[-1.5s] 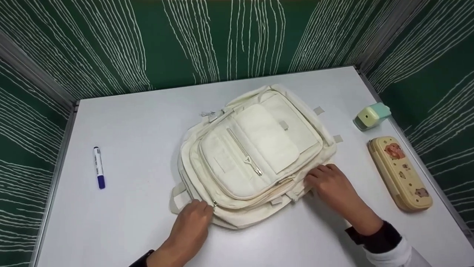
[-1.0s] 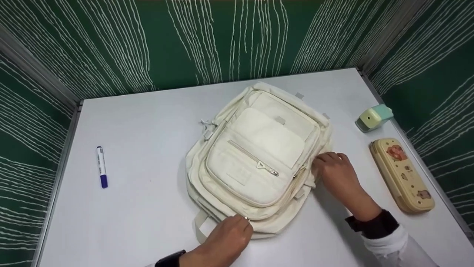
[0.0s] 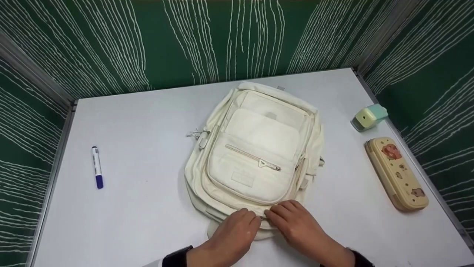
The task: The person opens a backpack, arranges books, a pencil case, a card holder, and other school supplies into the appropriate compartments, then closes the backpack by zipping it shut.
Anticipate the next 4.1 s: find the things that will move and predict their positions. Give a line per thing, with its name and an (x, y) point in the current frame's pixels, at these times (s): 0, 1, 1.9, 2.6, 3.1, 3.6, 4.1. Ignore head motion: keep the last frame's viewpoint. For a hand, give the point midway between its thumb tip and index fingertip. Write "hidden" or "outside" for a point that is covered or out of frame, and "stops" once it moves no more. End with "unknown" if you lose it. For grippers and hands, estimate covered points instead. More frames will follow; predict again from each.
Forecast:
cream backpack: (254, 158) (255, 158) (256, 159) (252, 160) (244, 159) stops
left hand: (263, 223) (199, 185) (208, 212) (211, 224) (208, 228) (207, 219) (208, 209)
right hand: (278, 214) (287, 214) (299, 199) (296, 188) (290, 182) (268, 207) (259, 209)

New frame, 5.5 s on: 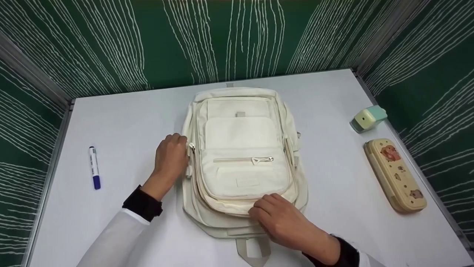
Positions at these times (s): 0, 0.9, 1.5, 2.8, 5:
yellow cartoon pencil case: (395, 175) (395, 175) (395, 175) (373, 163) hidden
left hand: (194, 146) (247, 190) (240, 178) (238, 155) (238, 176)
right hand: (263, 213) (264, 193) (333, 164) (385, 172) (280, 167)

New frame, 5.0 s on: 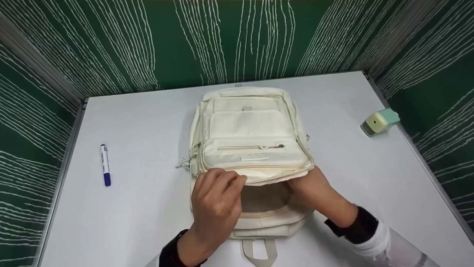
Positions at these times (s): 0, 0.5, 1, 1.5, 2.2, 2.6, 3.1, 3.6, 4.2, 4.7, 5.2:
green and yellow pencil sharpener: (380, 122) (380, 122) (380, 122) (380, 122) (380, 122) (378, 119) (376, 122) (366, 131) (334, 172) (288, 191) (268, 182)
left hand: (246, 177) (252, 183) (252, 191) (254, 203) (253, 204) (253, 204) (252, 201) (253, 188) (252, 170) (253, 167) (253, 174)

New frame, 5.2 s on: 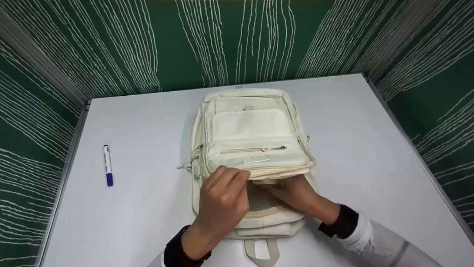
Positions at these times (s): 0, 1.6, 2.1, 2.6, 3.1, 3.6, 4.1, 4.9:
left hand: (253, 174) (254, 196) (253, 212) (253, 216) (207, 147) (207, 151) (208, 161) (214, 205)

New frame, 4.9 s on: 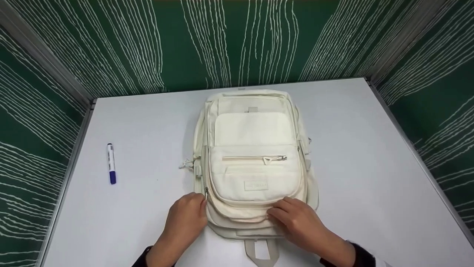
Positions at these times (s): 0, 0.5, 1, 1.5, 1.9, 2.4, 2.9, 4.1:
left hand: (215, 205) (236, 229) (274, 236) (279, 237) (264, 218) (258, 216) stops
right hand: (277, 213) (279, 211) (278, 212) (270, 222) (275, 223) (283, 225) (307, 214) (328, 169)

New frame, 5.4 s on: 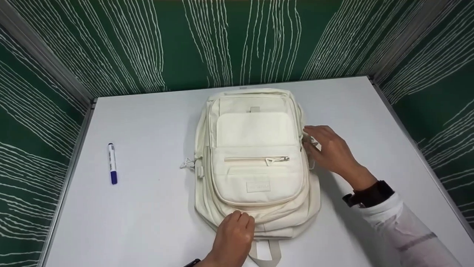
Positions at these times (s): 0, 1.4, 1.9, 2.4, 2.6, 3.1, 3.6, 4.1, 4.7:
left hand: (259, 220) (256, 202) (257, 203) (258, 201) (258, 202) (259, 201) (260, 202) (268, 212) (267, 216)
right hand: (315, 136) (317, 157) (322, 169) (324, 186) (322, 194) (303, 212) (276, 218) (270, 218) (278, 210)

